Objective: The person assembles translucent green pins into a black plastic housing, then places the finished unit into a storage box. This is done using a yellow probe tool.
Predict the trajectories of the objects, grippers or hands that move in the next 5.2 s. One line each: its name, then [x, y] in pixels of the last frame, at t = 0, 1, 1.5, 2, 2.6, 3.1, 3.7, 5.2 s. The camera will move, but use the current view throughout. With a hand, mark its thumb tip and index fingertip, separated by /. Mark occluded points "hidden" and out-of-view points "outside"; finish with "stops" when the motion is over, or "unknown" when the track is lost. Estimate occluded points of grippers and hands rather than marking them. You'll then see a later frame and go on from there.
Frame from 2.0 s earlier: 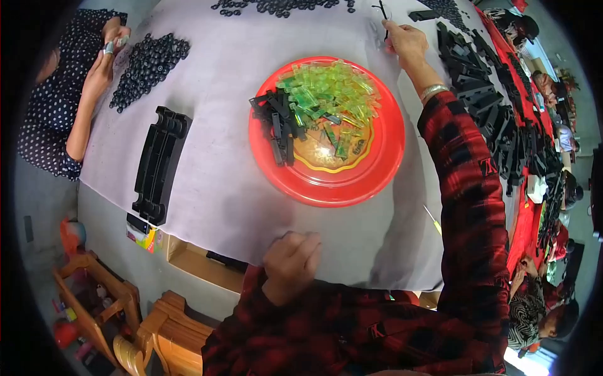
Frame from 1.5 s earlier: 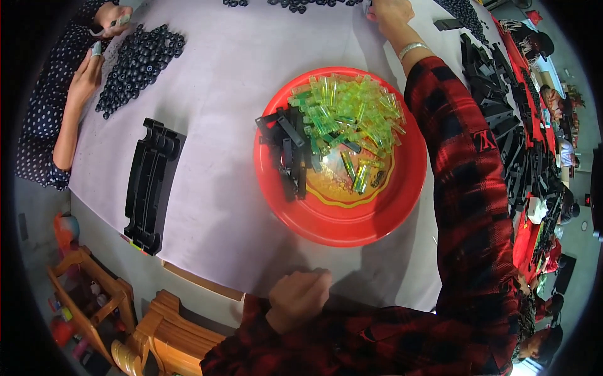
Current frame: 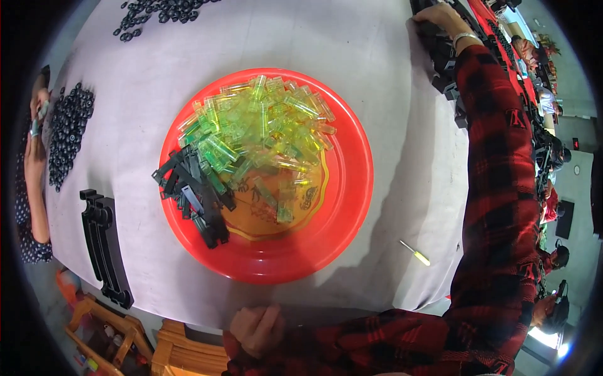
long black plastic housing: outside outside outside outside outside [464, 68] [371, 323] [356, 319]
long black plastic housing: hidden [382, 91] [409, 140] [415, 147] stops
left hand: [274, 312]/[277, 306] [280, 282]/[279, 279] [280, 285]/[279, 285] [279, 303]/[282, 297] [287, 301]/[287, 294] [279, 280]/[279, 279] [307, 318]/[293, 271] [321, 304]/[320, 288]
right hand: [416, 17]/[426, 12] [427, 118]/[421, 94] [432, 182]/[436, 138] outside [391, 2]/outside [467, 79]/[469, 69] [411, 302]/[410, 294] [405, 276]/[387, 277]

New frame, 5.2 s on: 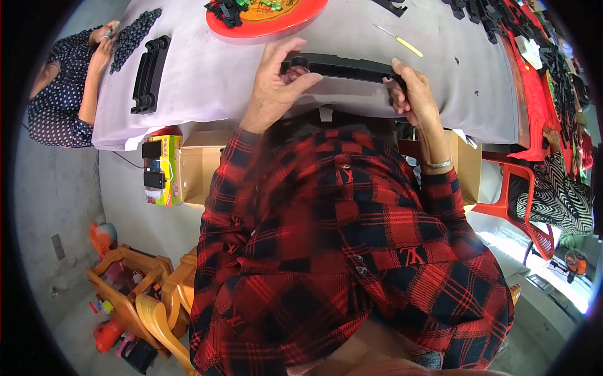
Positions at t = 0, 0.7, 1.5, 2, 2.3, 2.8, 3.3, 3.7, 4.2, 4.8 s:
long black plastic housing: [343, 68] [339, 70] [343, 75] [336, 69] [327, 69] [326, 68] [342, 71] stops
translucent green pin: hidden hidden hidden hidden hidden hidden hidden hidden [283, 0] outside
left hand: [312, 71]/[302, 40] [310, 66]/[288, 46] [298, 66]/[301, 52] [295, 64]/[291, 47] [296, 67]/[292, 50] [300, 66]/[296, 49] [299, 67]/[295, 50] [302, 69]/[298, 52] [302, 68]/[298, 52] [301, 73]/[298, 57]
right hand: [394, 59]/[386, 78] [382, 67]/[390, 82] [376, 36]/[375, 36] [353, 61]/[338, 55] [346, 63]/[331, 58] [346, 64]/[331, 58] [331, 38]/[322, 31] [286, 10]/[290, 2] [287, 10]/[291, 1] [330, 3]/[324, 1]

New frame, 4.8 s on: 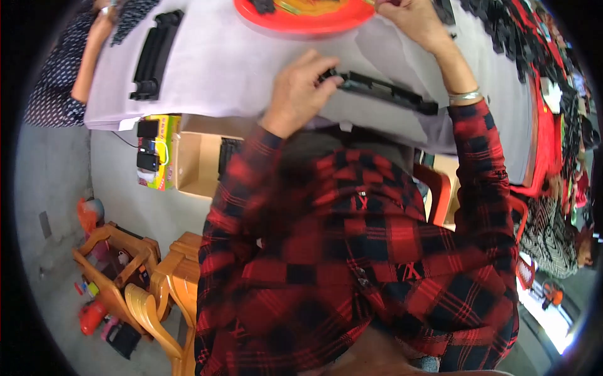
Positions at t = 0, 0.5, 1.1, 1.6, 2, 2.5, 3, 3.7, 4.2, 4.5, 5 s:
translucent green pin: [371, 3] [394, 94] [378, 89] [380, 89] [383, 90] [381, 85] [376, 84] stops
left hand: [335, 82]/[335, 64] [366, 97]/[373, 66] [369, 100]/[372, 75] [369, 100]/[372, 75] [368, 100]/[377, 86] [367, 98]/[380, 92] [366, 98]/[379, 89] [365, 99]/[376, 90] [361, 96]/[370, 88] [360, 96]/[365, 88] [348, 96]/[350, 71]
right hand: [380, 10]/[375, 6] [408, 100]/[403, 88] [393, 93]/[393, 86] [396, 93]/[393, 86] [393, 88]/[392, 84] [390, 87]/[391, 82] [391, 97]/[392, 81] [388, 105]/[391, 83] [382, 107]/[377, 79] [416, 81]/[412, 60] [439, 67]/[439, 62]

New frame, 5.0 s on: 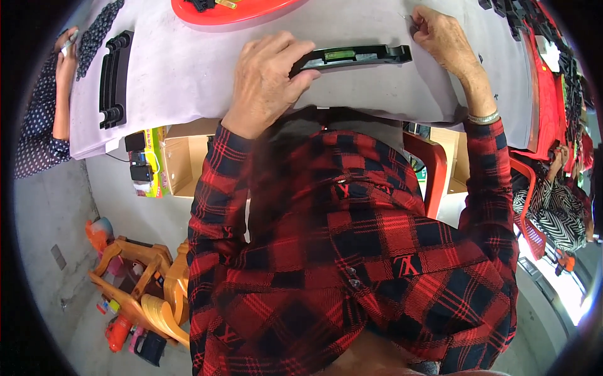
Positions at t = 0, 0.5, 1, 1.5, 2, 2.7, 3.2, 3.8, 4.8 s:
yellow-handled probe tool: [426, 37] [426, 39] [364, 48] [360, 53] [340, 51] [335, 53] [363, 49] hidden [403, 3]
left hand: [313, 73]/[309, 46] [317, 73]/[312, 49] [317, 77]/[314, 50] [321, 77]/[319, 51] [324, 75]/[320, 49] [326, 75]/[323, 51] [324, 75]/[320, 50] [320, 75]/[318, 51] [325, 72]/[321, 48]
right hand: [419, 25]/[418, 20] [435, 7]/[428, 10] outside/[402, 29] [433, 1]/[401, 40] outside/[389, 36] outside/[378, 38] [437, 5]/[402, 37] outside/[389, 36] [401, 8]/[399, 2]

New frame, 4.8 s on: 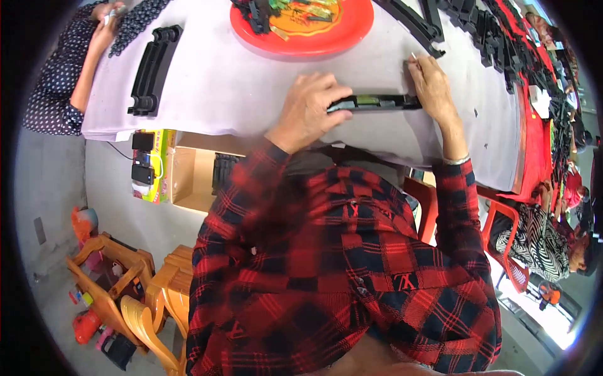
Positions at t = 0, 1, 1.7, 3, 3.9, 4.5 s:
yellow-handled probe tool: [416, 59] hidden hidden hidden [422, 78] [422, 78]
small black plastic strip: hidden hidden hidden hidden [367, 114] [382, 138]
left hand: [346, 114]/[346, 92] [345, 129]/[341, 93] [349, 127]/[340, 93] [338, 114]/[336, 87] [347, 117]/[355, 108] [364, 147]/[374, 148]
right hand: [413, 64]/[412, 58] [310, 16]/[311, 13] [321, 15]/[323, 10] [346, 20]/[345, 16] [373, 102]/[367, 105] [388, 134]/[388, 135]

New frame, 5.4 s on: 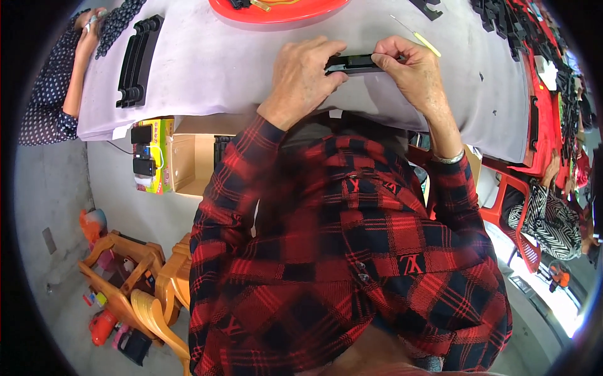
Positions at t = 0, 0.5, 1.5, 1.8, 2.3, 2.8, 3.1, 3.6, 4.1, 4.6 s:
long black plastic housing: [359, 64] [355, 66] [360, 65] [362, 65] [361, 65] [365, 64] [370, 64] [374, 64] [371, 65] [368, 65]
yellow-handled probe tool: [421, 39] [421, 39] [421, 39] [421, 39] [421, 39] [421, 39] [417, 36] [412, 25] [421, 49] [383, 58]
small black plastic strip: [362, 61] [360, 62] [366, 60] [365, 62] [363, 62] [368, 62] [372, 62] [377, 62] [373, 62] [369, 62]
left hand: [340, 77]/[341, 47] [347, 78]/[343, 46] [344, 76]/[351, 62] [339, 78]/[354, 65] [336, 79]/[352, 63] [338, 77]/[353, 64] [341, 77]/[357, 65] [351, 74]/[365, 68] stops
right hand: [373, 56]/[375, 56] [376, 57]/[378, 56] [382, 57]/[384, 58] [379, 60]/[381, 60] [379, 57]/[380, 57] [398, 58]/[392, 54] [425, 32]/[426, 26] [415, 32]/[418, 30] [459, 19]/[450, 20] [432, 12]/[419, 44]

